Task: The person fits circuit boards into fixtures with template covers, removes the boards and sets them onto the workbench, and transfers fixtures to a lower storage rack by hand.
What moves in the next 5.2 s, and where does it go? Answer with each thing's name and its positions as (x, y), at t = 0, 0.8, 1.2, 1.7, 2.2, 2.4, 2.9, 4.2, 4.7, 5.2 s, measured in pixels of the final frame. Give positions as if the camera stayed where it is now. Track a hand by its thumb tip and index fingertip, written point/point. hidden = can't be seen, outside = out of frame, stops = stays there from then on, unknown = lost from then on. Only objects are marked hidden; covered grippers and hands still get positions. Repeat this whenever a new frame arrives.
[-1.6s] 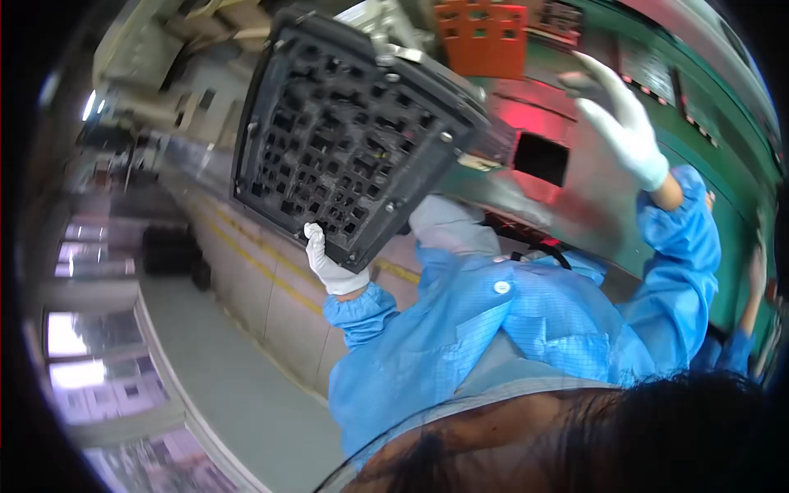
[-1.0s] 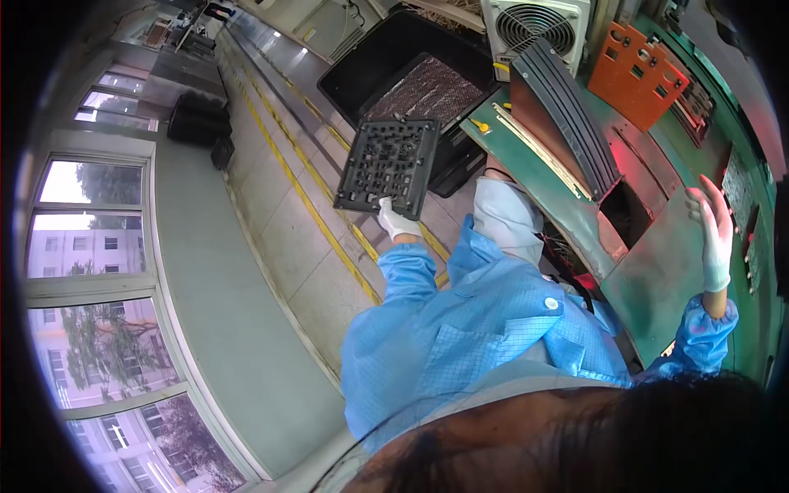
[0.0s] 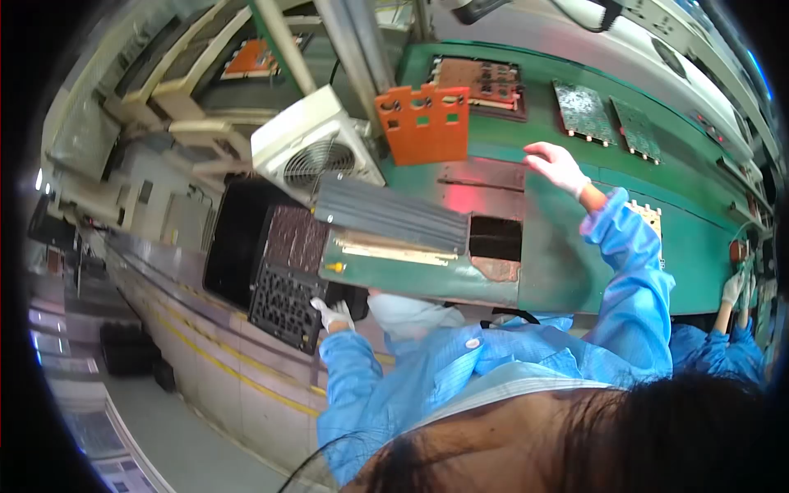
black perforated fixture tray: (478, 86) (482, 82) (503, 88) (559, 181) (552, 218) (552, 218) (546, 218) (552, 215) (553, 219) (553, 224)
orange template cover: (478, 80) (482, 78) (502, 83) (561, 171) (550, 212) (549, 212) (549, 212) (559, 213) (562, 215) (567, 166)
cream and green circuit board: hidden hidden hidden (553, 200) (545, 250) (547, 251) (547, 251) (547, 251) (547, 251) (552, 221)
left hand: (312, 301)/(330, 302) (467, 270)/(465, 261) (467, 269)/(461, 256) (483, 203)/(499, 217) (495, 241)/(476, 251) (494, 233)/(480, 233) (509, 165)/(509, 166) (517, 219)/(525, 202) (501, 220)/(517, 205) (505, 221)/(505, 207)
right hand: (528, 159)/(524, 150) (524, 104)/(531, 105) (540, 97)/(545, 100) (619, 206)/(622, 198) (592, 226)/(593, 219) (560, 220)/(559, 219) (596, 165)/(595, 163) (600, 256)/(603, 219) (592, 220)/(595, 196) (582, 156)/(578, 128)

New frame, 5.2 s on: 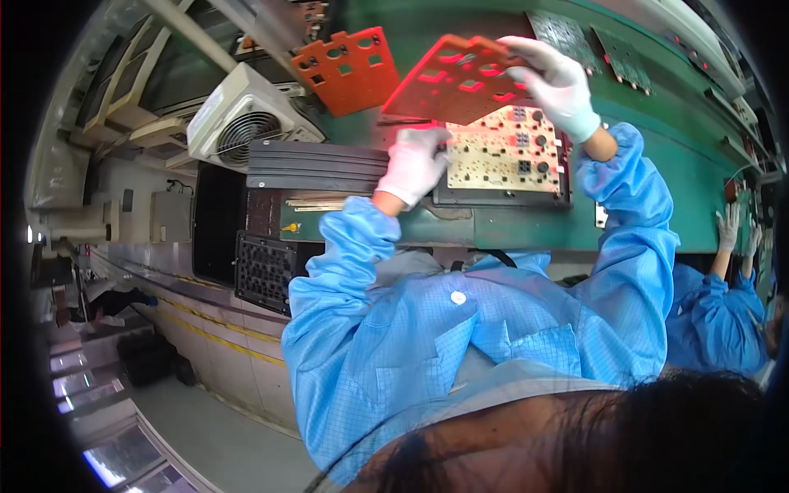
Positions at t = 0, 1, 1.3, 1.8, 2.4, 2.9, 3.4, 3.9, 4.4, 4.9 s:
orange template cover: (462, 80) (349, 74) stops
cream and green circuit board: (503, 150) (446, 75) (444, 59) (449, 58) (397, 104) (373, 150) (354, 129) (367, 170) (366, 187) (386, 128)
left hand: (445, 156)/(444, 141) (367, 55)/(363, 50) (347, 47)/(351, 36) (350, 26)/(357, 15) (315, 126)/(305, 119) (285, 170)/(281, 152) (294, 138)/(283, 130) (277, 142)/(283, 159) (281, 182)/(282, 177) (328, 206)/(324, 187)
right hand: (510, 72)/(500, 41) (519, 34)/(544, 3) (517, 76)/(501, 68) (538, 91)/(508, 67) (458, 137)/(452, 114) (430, 178)/(427, 162) (406, 141)/(406, 142) (433, 187)/(423, 183) (417, 182)/(420, 190) (459, 106)/(462, 85)

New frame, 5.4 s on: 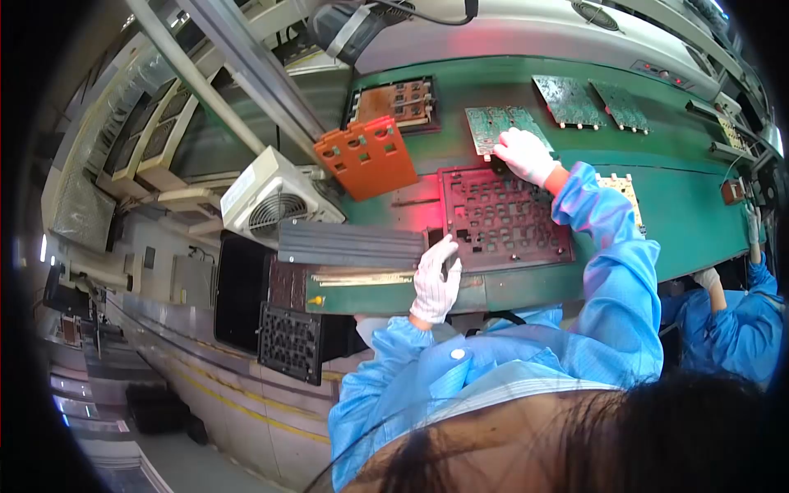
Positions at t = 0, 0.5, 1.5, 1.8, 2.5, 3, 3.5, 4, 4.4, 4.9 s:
black perforated fixture tray: (392, 106) (392, 106) (499, 151) (509, 177) (507, 208) (505, 213) stops
orange template cover: (393, 101) (393, 101) (499, 143) (509, 168) (508, 199) (506, 206) stops
cream and green circuit board: (507, 129) (520, 102) stops
cream and green circuit board: hidden hidden (499, 170) (509, 198) (508, 238) (508, 247) stops
left hand: (457, 263)/(453, 247) (460, 261)/(454, 240) (424, 189)/(443, 200) (402, 171)/(403, 187) (448, 224)/(427, 232) (469, 218)/(453, 220) (497, 216)/(487, 199) (448, 170)/(451, 170) (455, 163)/(451, 163) (452, 163)/(454, 162)
right hand: (503, 158)/(503, 152) (443, 115)/(451, 105) (562, 149)/(571, 145) (574, 180)/(584, 175) (568, 226)/(574, 221) (519, 213)/(518, 207) (554, 152)/(553, 149) (562, 153)/(559, 152) (543, 166)/(539, 153) (565, 242)/(561, 194)

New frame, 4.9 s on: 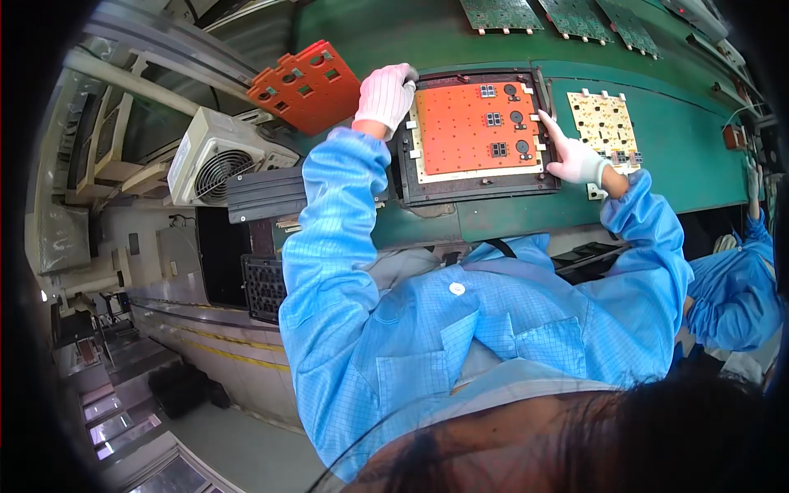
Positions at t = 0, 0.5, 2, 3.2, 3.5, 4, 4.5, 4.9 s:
black perforated fixture tray: (476, 133) (473, 134) (461, 144) stops
orange template cover: (477, 126) (476, 128) (304, 97) stops
cream and green circuit board: (480, 174) (480, 174) (460, 147) (408, 47) (393, 53) (336, 133) (323, 147) (303, 150)
left hand: (408, 80)/(411, 79) (413, 161)/(423, 136) (417, 151)/(416, 139) (301, 54)/(301, 35) (279, 59)/(289, 44) (274, 171)/(260, 163) (260, 185)/(252, 176) (247, 173)/(224, 151)
right hand: (549, 166)/(544, 110) (547, 172)/(541, 122) (298, 75)/(276, 72) (514, 56)/(488, 38) (501, 52)/(470, 33) (409, 140)/(402, 125) (391, 157)/(383, 140) (375, 130)/(378, 130)

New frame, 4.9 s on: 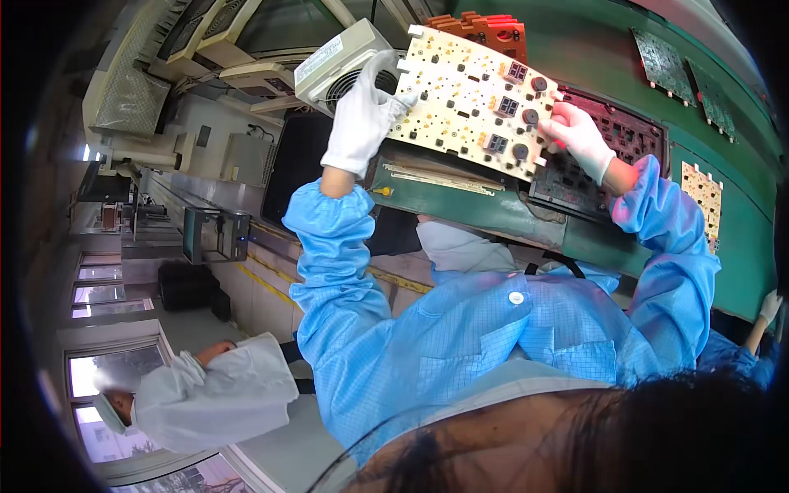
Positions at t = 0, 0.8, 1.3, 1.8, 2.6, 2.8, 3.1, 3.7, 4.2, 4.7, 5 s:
black perforated fixture tray: (600, 154) (600, 154) (600, 154) (616, 169) (609, 161) (604, 159) (559, 170) (327, 341) (341, 355) (331, 348) (331, 348)
orange template cover: (481, 37) (481, 37) (481, 37) (481, 37) (481, 37) (481, 37) (481, 37) (469, 55) (488, 69) (505, 111) (504, 114)
cream and green circuit board: (475, 102) (476, 134) (444, 195) (641, 69) (633, 59) stops
left hand: (417, 95)/(394, 65) (400, 82)/(399, 100) (382, 195)/(376, 194) (563, 164)/(540, 145) (560, 160)/(554, 165) (566, 163)/(560, 161) (510, 204)/(508, 188) (349, 374)/(350, 362) (359, 367)/(359, 360) (378, 298)/(388, 289) (354, 248)/(369, 245)
right hand: (539, 118)/(537, 120) (516, 161)/(514, 173) (499, 194)/(498, 190) (669, 111)/(668, 100) (652, 136)/(662, 116) (651, 167)/(664, 147) (648, 172)/(658, 140) (521, 53)/(545, 28) (517, 54)/(519, 43) (536, 91)/(532, 69) (537, 96)/(533, 67)

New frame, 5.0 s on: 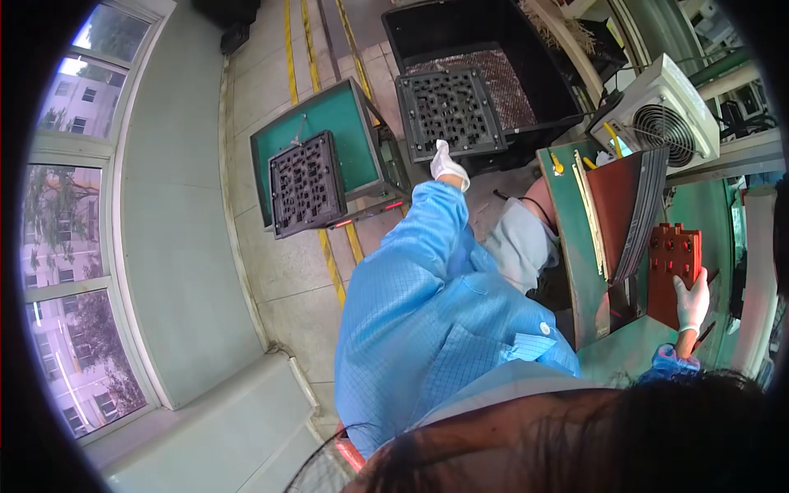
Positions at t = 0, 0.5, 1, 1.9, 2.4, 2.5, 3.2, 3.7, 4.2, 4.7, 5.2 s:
black perforated fixture tray: (449, 113) (402, 137) (299, 179) (299, 181) (300, 179) (301, 179) (328, 211) (328, 211) hidden hidden hidden
orange template cover: (674, 274) (675, 277) (673, 278) (361, 178) (335, 138) (332, 136) (497, 276) hidden hidden hidden hidden
left hand: (439, 140)/(445, 150) (373, 154)/(374, 151) (278, 214)/(281, 210) (293, 214)/(301, 207) (290, 217)/(302, 207) (290, 216)/(300, 206) (466, 198)/(460, 167) unknown
right hand: (678, 278)/(695, 266) (678, 277)/(695, 264) (679, 285)/(696, 261) (408, 160)/(412, 143) (358, 141)/(371, 128) (358, 145)/(372, 131) (472, 216)/(482, 200) (602, 321)/(614, 312) (608, 338)/(623, 335) (601, 332)/(615, 329) (605, 340)/(622, 336)

